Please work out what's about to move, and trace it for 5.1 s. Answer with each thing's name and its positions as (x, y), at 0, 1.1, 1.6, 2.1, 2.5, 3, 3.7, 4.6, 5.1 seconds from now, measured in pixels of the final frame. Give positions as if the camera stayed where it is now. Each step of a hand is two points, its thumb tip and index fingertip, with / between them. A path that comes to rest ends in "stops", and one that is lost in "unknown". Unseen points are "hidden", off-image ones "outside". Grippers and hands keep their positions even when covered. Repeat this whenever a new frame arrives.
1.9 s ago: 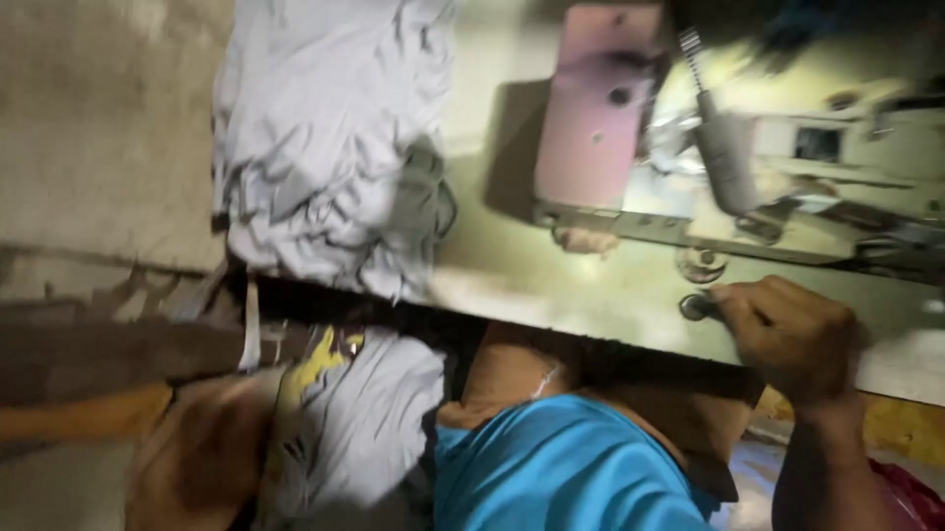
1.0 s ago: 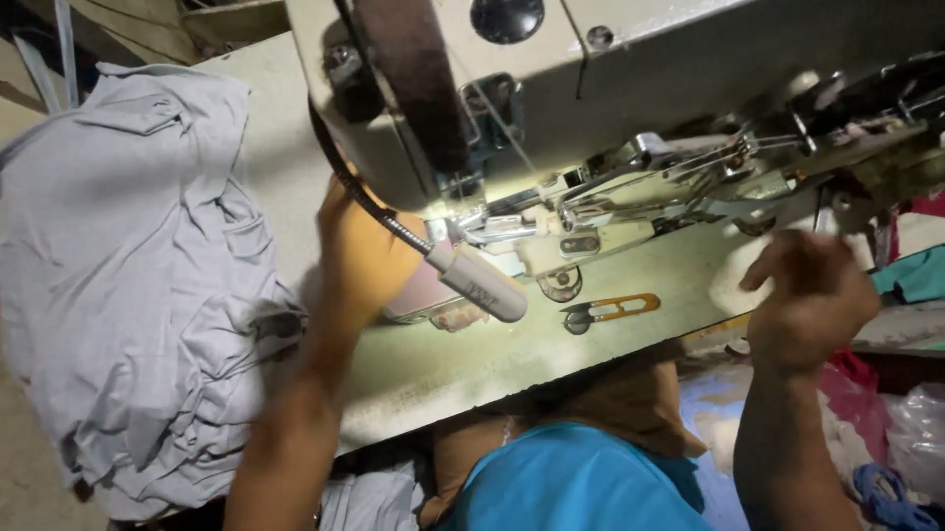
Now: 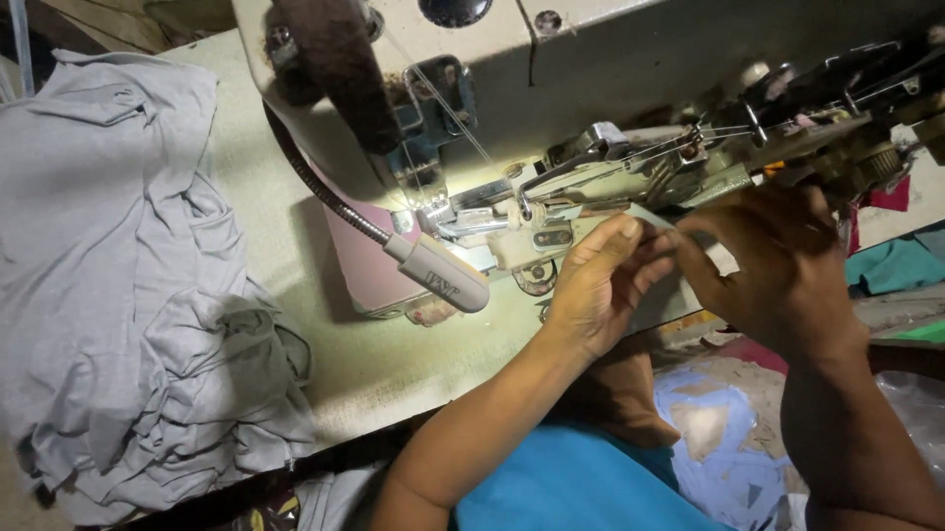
gray fabric binding strip: (654, 220) (664, 221) (651, 204) (669, 198) (668, 207) (690, 207) (648, 204) (637, 206) (641, 210)
left hand: (636, 228)/(649, 223) (645, 223)/(651, 232) (641, 217)/(640, 229) (646, 214)/(653, 235) (645, 213)/(650, 228) (644, 213)/(651, 236) (644, 222)/(648, 234) (632, 215)/(642, 228) (572, 245)/(567, 204)
right hand: (673, 231)/(691, 230) (666, 234)/(680, 214) (704, 162)/(717, 211) (679, 210)/(721, 225) (702, 177)/(714, 186) (689, 229)/(716, 187) (657, 200)/(688, 212) (652, 199)/(681, 209) (655, 205)/(672, 176)

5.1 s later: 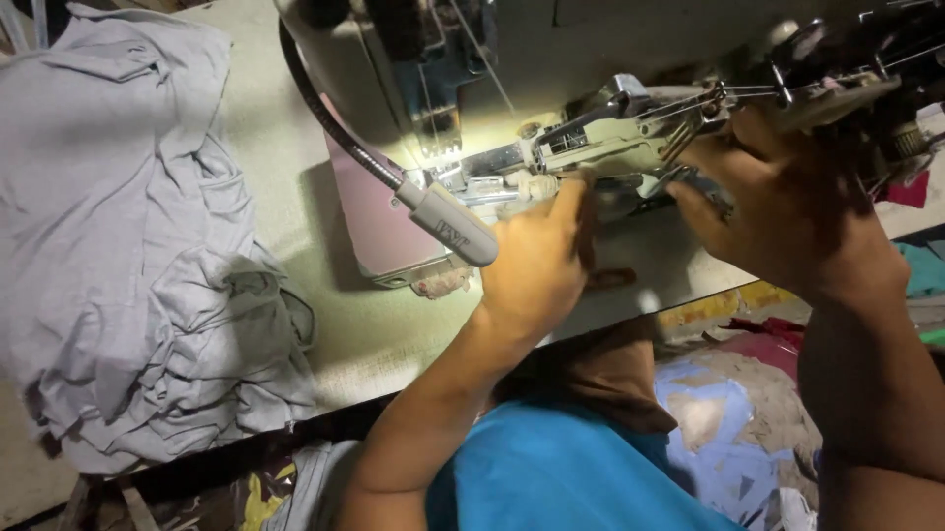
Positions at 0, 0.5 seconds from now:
left hand: (584, 216)/(582, 173) (610, 231)/(609, 230)
right hand: (672, 178)/(693, 148) (678, 169)/(686, 168)

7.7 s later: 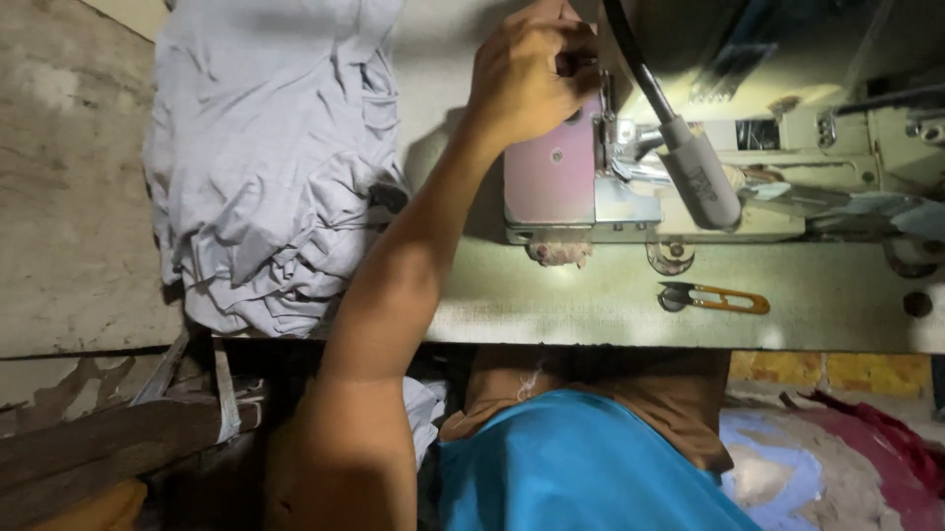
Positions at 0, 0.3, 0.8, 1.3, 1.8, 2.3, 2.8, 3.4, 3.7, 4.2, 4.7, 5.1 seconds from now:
light gray garment: (273, 125) (273, 125) (273, 125) (273, 125) (251, 153) (313, 152) (341, 205) (349, 190) (341, 201) (285, 209) (448, 272) (480, 255)
left hand: (602, 72)/(605, 59) (597, 57)/(591, 54) (603, 60)/(605, 38) (341, 204)/(370, 180) (147, 238)/(151, 231) (435, 168)/(450, 160) (410, 145)/(434, 141) (318, 177)/(344, 176) (347, 268)/(366, 256) (287, 161)/(284, 182) (581, 197)/(574, 191) (612, 195)/(588, 186)

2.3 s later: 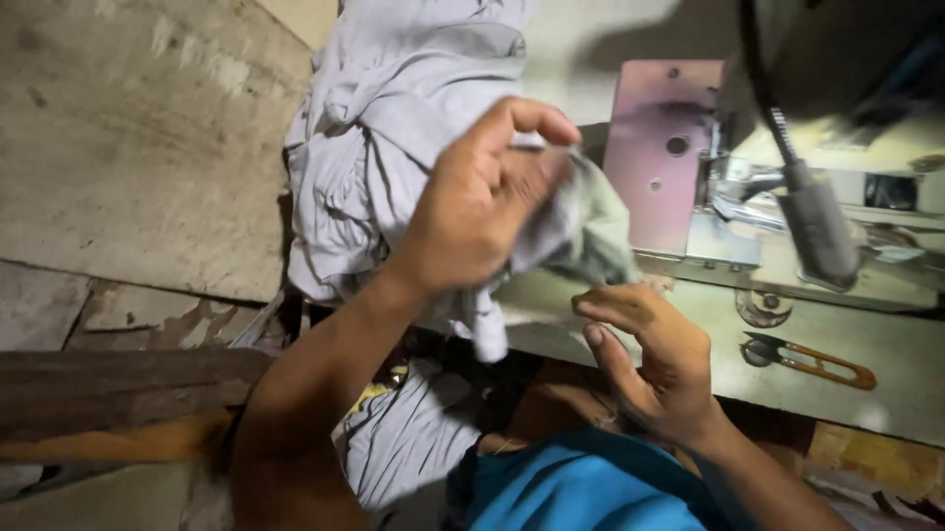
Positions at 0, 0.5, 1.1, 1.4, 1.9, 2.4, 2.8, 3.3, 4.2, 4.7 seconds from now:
light gray garment: (443, 148) (455, 198) (457, 187) (448, 196) (412, 193) (536, 277) (568, 266) (563, 250) (576, 259) (593, 280)
left hand: (563, 171)/(575, 166) (545, 148)/(564, 148) (441, 170)/(463, 172) (446, 255)/(466, 247) (428, 150)/(424, 168) (690, 222)/(682, 216) (723, 225)/(697, 213) (730, 267)/(736, 215) (676, 244)/(720, 222) (671, 213)/(705, 214)
right hand: (591, 334)/(578, 310) (549, 278)/(503, 263) (528, 285)/(521, 266) (528, 280)/(518, 270) (518, 408)/(537, 422) (642, 292)/(646, 271) (714, 298)/(693, 301) (700, 316)/(684, 314) (743, 293)/(724, 289) (742, 294)/(725, 291)

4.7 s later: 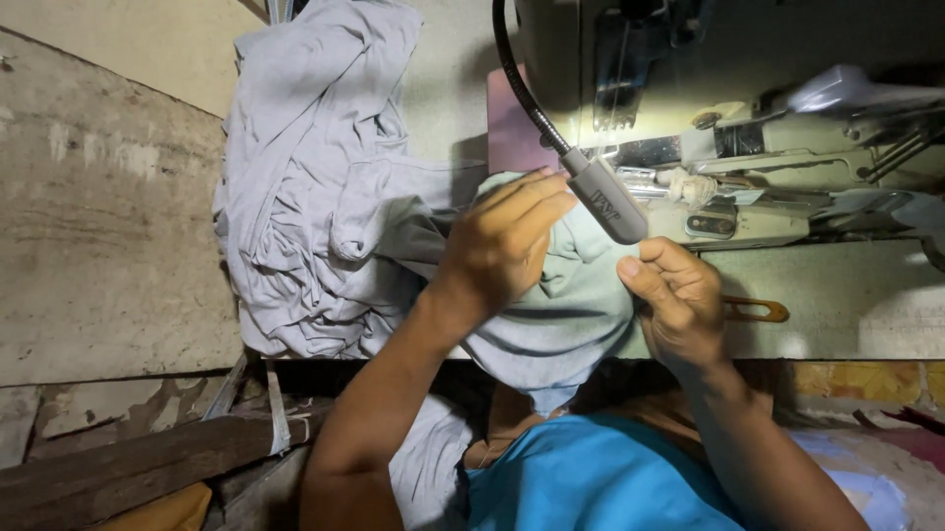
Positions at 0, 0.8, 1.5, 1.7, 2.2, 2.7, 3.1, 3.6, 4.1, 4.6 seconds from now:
light gray garment: (509, 280) (508, 231) (525, 235) (527, 289) (534, 266) (495, 268) (478, 292) (436, 301) (424, 290) (406, 243)
left hand: (542, 208)/(572, 201) (531, 351)/(514, 319) (515, 315)/(492, 274) (491, 345)/(484, 330) (481, 340)/(473, 296) (399, 245)/(424, 222) (362, 268)/(387, 210) (272, 328)/(296, 286) (299, 286)/(323, 253) (257, 212)/(274, 187)
right hand: (635, 264)/(622, 264) (611, 270)/(603, 275) (606, 264)/(595, 284) (599, 297)/(599, 313) (611, 282)/(609, 304) (608, 262)/(595, 281) (599, 271)/(591, 281) (578, 280)/(570, 281) (603, 268)/(588, 264) (591, 266)/(574, 244)

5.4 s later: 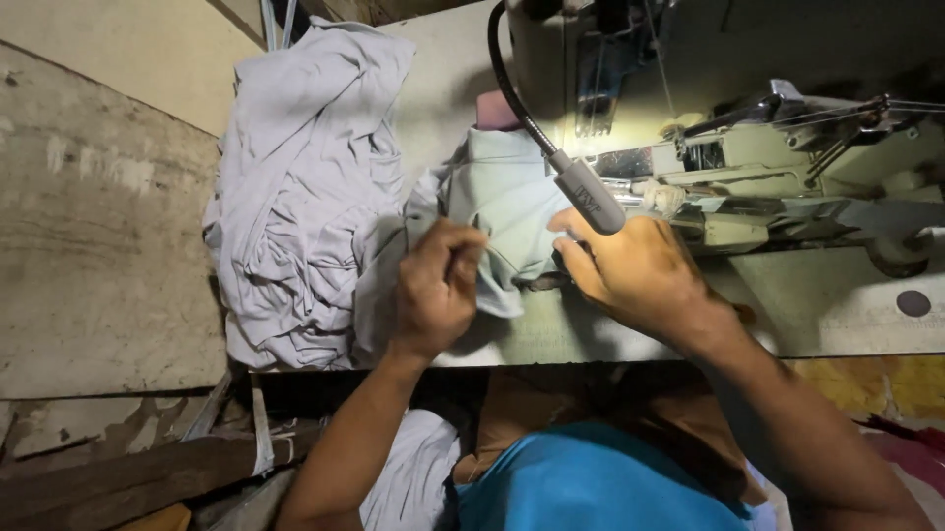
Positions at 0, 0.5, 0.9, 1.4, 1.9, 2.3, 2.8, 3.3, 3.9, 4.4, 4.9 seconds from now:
light gray garment: (472, 221) (458, 221) (459, 220) (454, 218) (455, 213) (453, 216) (458, 221) (478, 214) (478, 86) stops
light gray garment: (307, 170) (307, 170) (307, 170) (307, 170) (307, 170) (307, 170) (307, 170) (307, 170) (307, 170) (269, 170) (340, 210)
left hand: (475, 246)/(487, 245) (550, 272)/(579, 243) (535, 254)/(594, 234) (526, 265)/(558, 245) (539, 250)/(565, 225) (530, 234)/(562, 230) (487, 219)/(533, 208) (430, 228)/(444, 216) (283, 94)/(292, 80) (167, 215)/(185, 218) (378, 302)/(383, 267)
right hand: (568, 243)/(560, 219) (604, 237)/(631, 268) (615, 242)/(594, 237) (622, 270)/(583, 239) (620, 252)/(620, 257) (612, 277)/(590, 234) (618, 276)/(587, 215) (611, 306)/(595, 301) (625, 307)/(616, 297) stops

